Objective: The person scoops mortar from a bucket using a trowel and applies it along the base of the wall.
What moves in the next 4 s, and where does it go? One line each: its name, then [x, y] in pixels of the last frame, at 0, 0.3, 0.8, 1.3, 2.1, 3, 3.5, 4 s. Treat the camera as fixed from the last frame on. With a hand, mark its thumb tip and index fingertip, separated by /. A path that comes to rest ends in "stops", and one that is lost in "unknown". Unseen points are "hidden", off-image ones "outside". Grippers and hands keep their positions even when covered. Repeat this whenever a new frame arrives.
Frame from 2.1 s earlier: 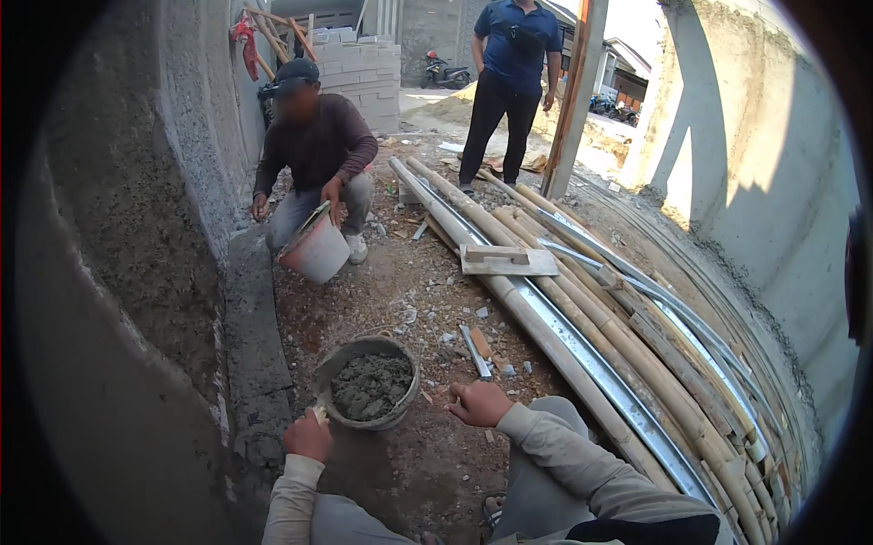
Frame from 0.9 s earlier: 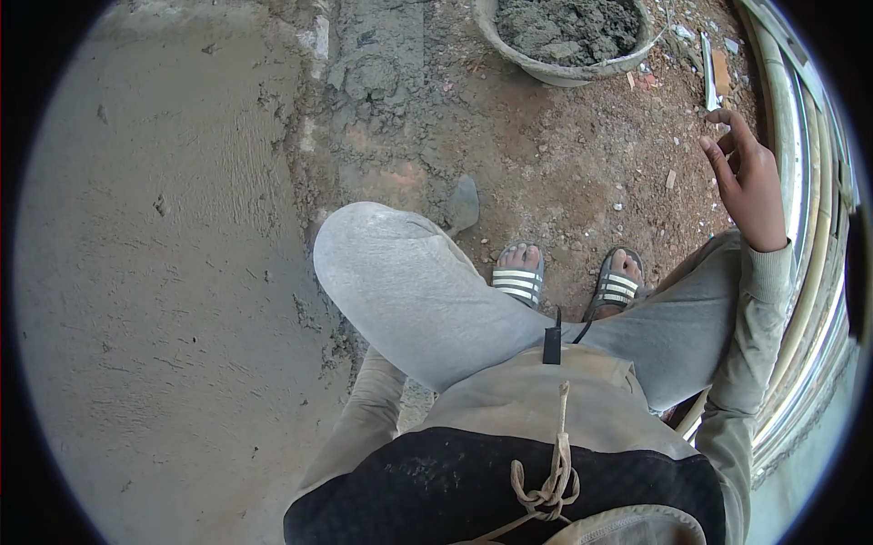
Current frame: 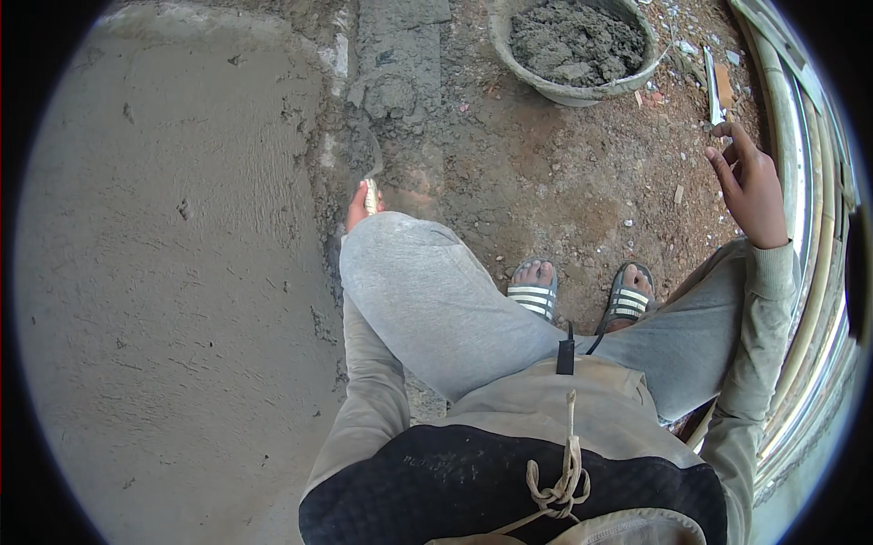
pointed metal trowel with pale handle: [368, 166] [434, 168] [396, 108] [403, 122] outside [421, 83] [441, 105] [400, 112]
left hand: [363, 182]/[378, 194] [418, 194]/[424, 209] [407, 121]/[414, 136] [406, 130]/[416, 145] [437, 52]/[420, 43] [429, 115]/[431, 121] [444, 116]/[453, 120] [407, 116]/[419, 121]
right hand: [712, 150]/[717, 133] [710, 152]/[716, 135] [729, 166]/[738, 153] [722, 182]/[734, 169] [718, 166]/[730, 152] [718, 167]/[729, 152] [719, 168]/[729, 155] [733, 178]/[742, 168]

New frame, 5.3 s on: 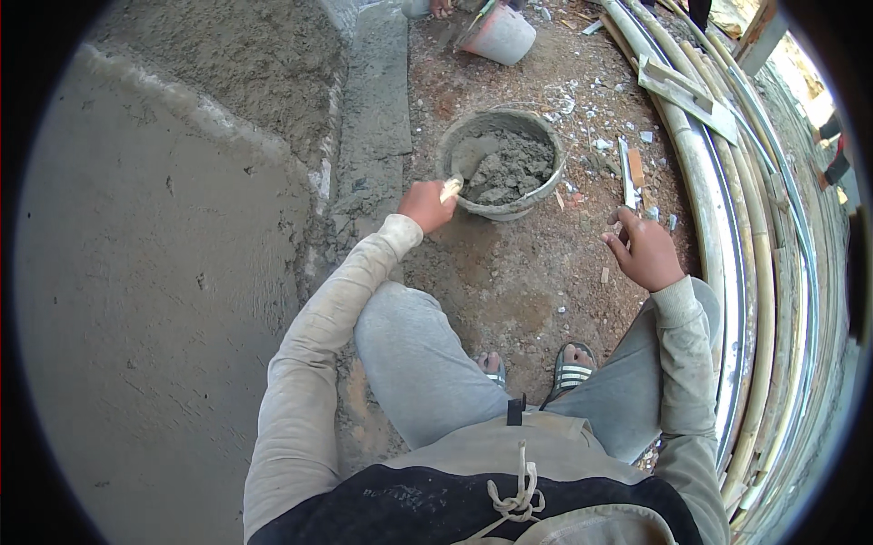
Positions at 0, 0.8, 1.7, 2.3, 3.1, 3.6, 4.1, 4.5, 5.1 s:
pointed metal trowel with pale handle: [462, 166] [385, 263] [344, 243] [423, 135] [341, 285] [344, 266] [400, 147] [378, 174] [359, 256]
left hand: [450, 198]/[439, 194] [393, 277]/[396, 294] [349, 261]/[357, 274] [410, 175]/[400, 159] [345, 289]/[353, 300] [349, 279]/[359, 290] [402, 188]/[392, 185] [392, 205]/[391, 214] [362, 266]/[368, 277]
right hand: [608, 237]/[619, 224] [621, 230]/[627, 221] [623, 237]/[628, 226] [607, 238]/[617, 225] [611, 237]/[616, 226] [614, 239]/[619, 227] [607, 239]/[617, 226] [626, 248]/[633, 235] [612, 238]/[618, 227]

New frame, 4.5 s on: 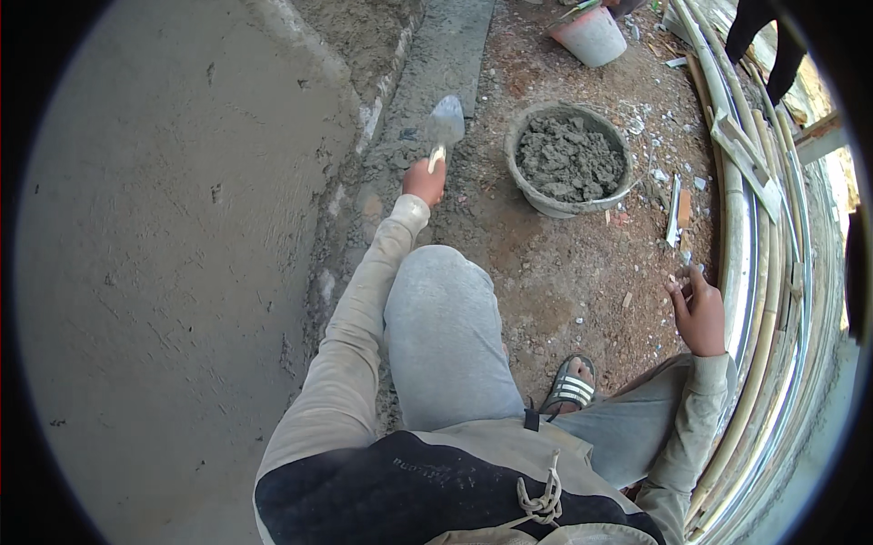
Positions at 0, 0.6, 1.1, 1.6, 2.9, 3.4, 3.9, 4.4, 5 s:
pointed metal trowel with pale handle: [443, 131] [389, 207] [390, 157] [388, 164] [402, 236] [404, 221] [552, 107] [569, 157] [596, 159]
small dark scrap of debris: [408, 134] [408, 134] [408, 134] [408, 134] [448, 195] hidden hidden hidden hidden
left hand: [449, 166]/[443, 176] [392, 219]/[395, 233] [398, 167]/[401, 179] [399, 173]/[401, 182] [382, 260]/[390, 267] [384, 247]/[390, 253] [492, 139]/[486, 127] [522, 175]/[509, 163] [544, 195]/[530, 186]
right hand: [676, 288]/[685, 279] [664, 274]/[672, 265] [677, 283]/[684, 275] [682, 296]/[691, 289] [458, 194]/[465, 203] [500, 224]/[508, 223] [614, 329]/[622, 322] [591, 300]/[591, 300] [586, 308]/[587, 306]

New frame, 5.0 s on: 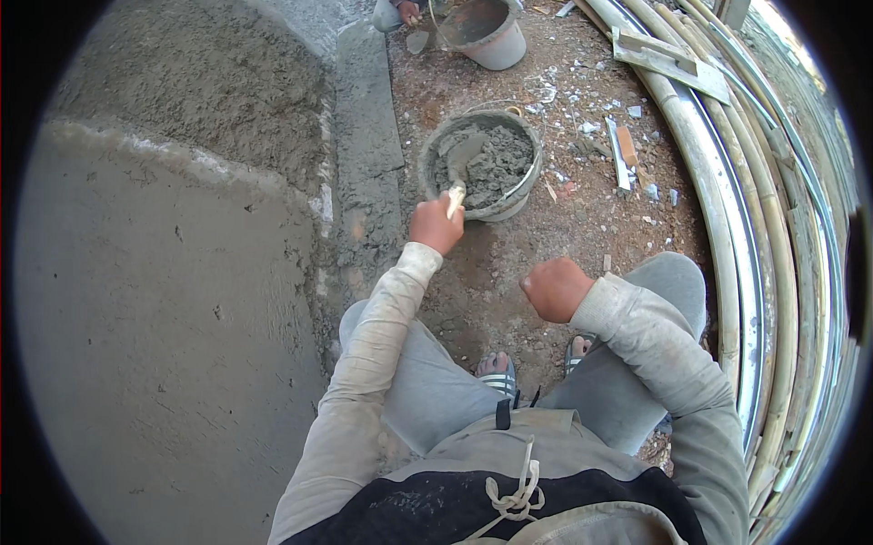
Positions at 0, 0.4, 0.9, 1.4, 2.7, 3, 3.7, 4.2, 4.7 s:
pointed metal trowel with pale handle: [460, 166] [462, 173] [461, 176] [476, 175] [462, 184] [462, 184] [467, 176] [433, 143] [398, 280]
left hand: [465, 210]/[452, 207] [464, 207]/[452, 200] [463, 217]/[450, 206] [441, 199]/[431, 182] outside/[499, 5] [431, 88]/[447, 137] [475, 223]/[455, 212] [453, 178]/[439, 175] [397, 303]/[404, 309]
right hand: [539, 294]/[542, 291] [550, 290]/[553, 289] [541, 297]/[540, 292] [703, 221]/[732, 210] outside/[609, 20] [655, 84]/[655, 136] [527, 246]/[542, 228] [546, 222]/[552, 201] [565, 237]/[567, 215]

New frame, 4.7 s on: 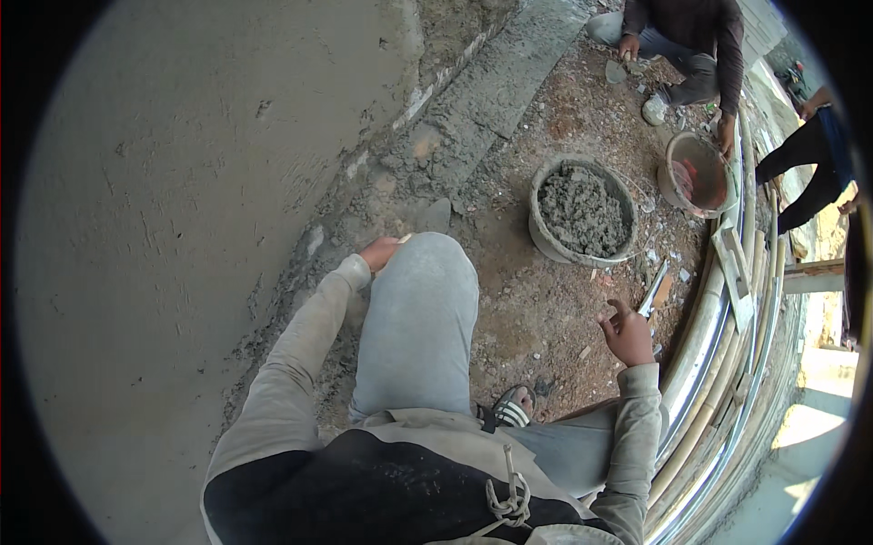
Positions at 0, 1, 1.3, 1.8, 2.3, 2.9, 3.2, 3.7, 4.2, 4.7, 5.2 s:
pointed metal trowel with pale handle: [428, 222] [395, 168] [401, 166] [438, 140] [606, 161] [572, 197] [461, 151] [389, 179] [435, 179] [419, 153] [413, 147]
left hand: [409, 240]/[408, 249] [405, 173]/[404, 186] [406, 179]/[403, 191] [433, 165]/[428, 170] [553, 191]/[561, 169] [532, 216]/[542, 198] [443, 179]/[438, 187] [385, 183]/[381, 196] [431, 192]/[431, 198] [422, 159]/[420, 173] [419, 162]/[414, 164]
right hand: [601, 319]/[612, 305] [602, 330]/[613, 317] [605, 339]/[617, 326] [590, 324]/[602, 310] [577, 311]/[592, 297] [584, 317]/[598, 298] [590, 324]/[601, 308] [586, 325]/[597, 309] [596, 340]/[609, 324] [597, 354]/[610, 337] [596, 371]/[611, 353]

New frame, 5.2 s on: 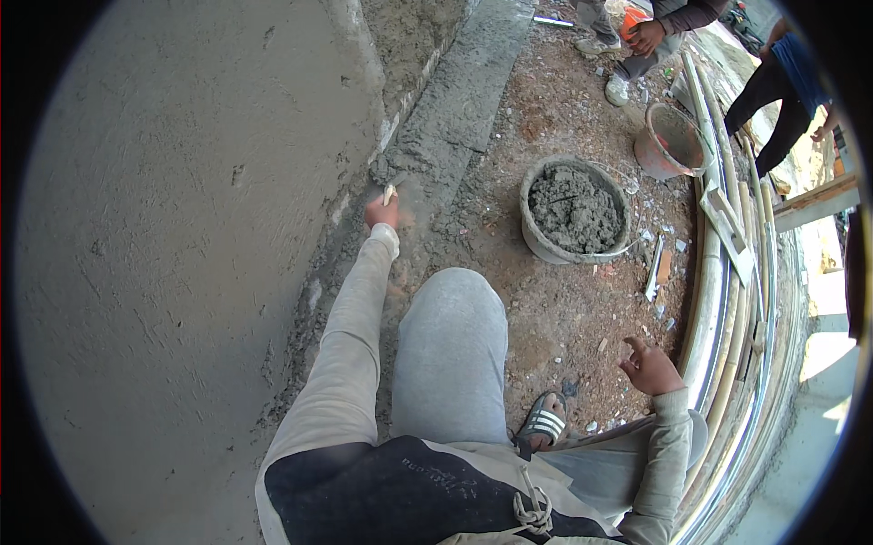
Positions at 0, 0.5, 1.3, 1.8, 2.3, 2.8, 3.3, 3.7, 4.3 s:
pointed metal trowel with pale handle: [390, 180] [489, 130] [563, 186] [562, 209] [576, 208] [607, 222] [554, 202] [538, 184] [560, 197]
left hand: [398, 194]/[393, 196] [470, 167]/[460, 152] [557, 213]/[548, 205] [557, 232]/[550, 224] [562, 224]/[566, 201] [568, 247]/[573, 228] [521, 227]/[524, 200] [511, 224]/[505, 202] [531, 234]/[530, 215]
right hand: [620, 363]/[630, 342] [600, 333]/[610, 309] [572, 319]/[580, 298] [586, 321]/[597, 300] [619, 290]/[637, 282] [621, 296]/[633, 301] [635, 369]/[670, 362] [636, 357]/[664, 348] [633, 359]/[660, 356]

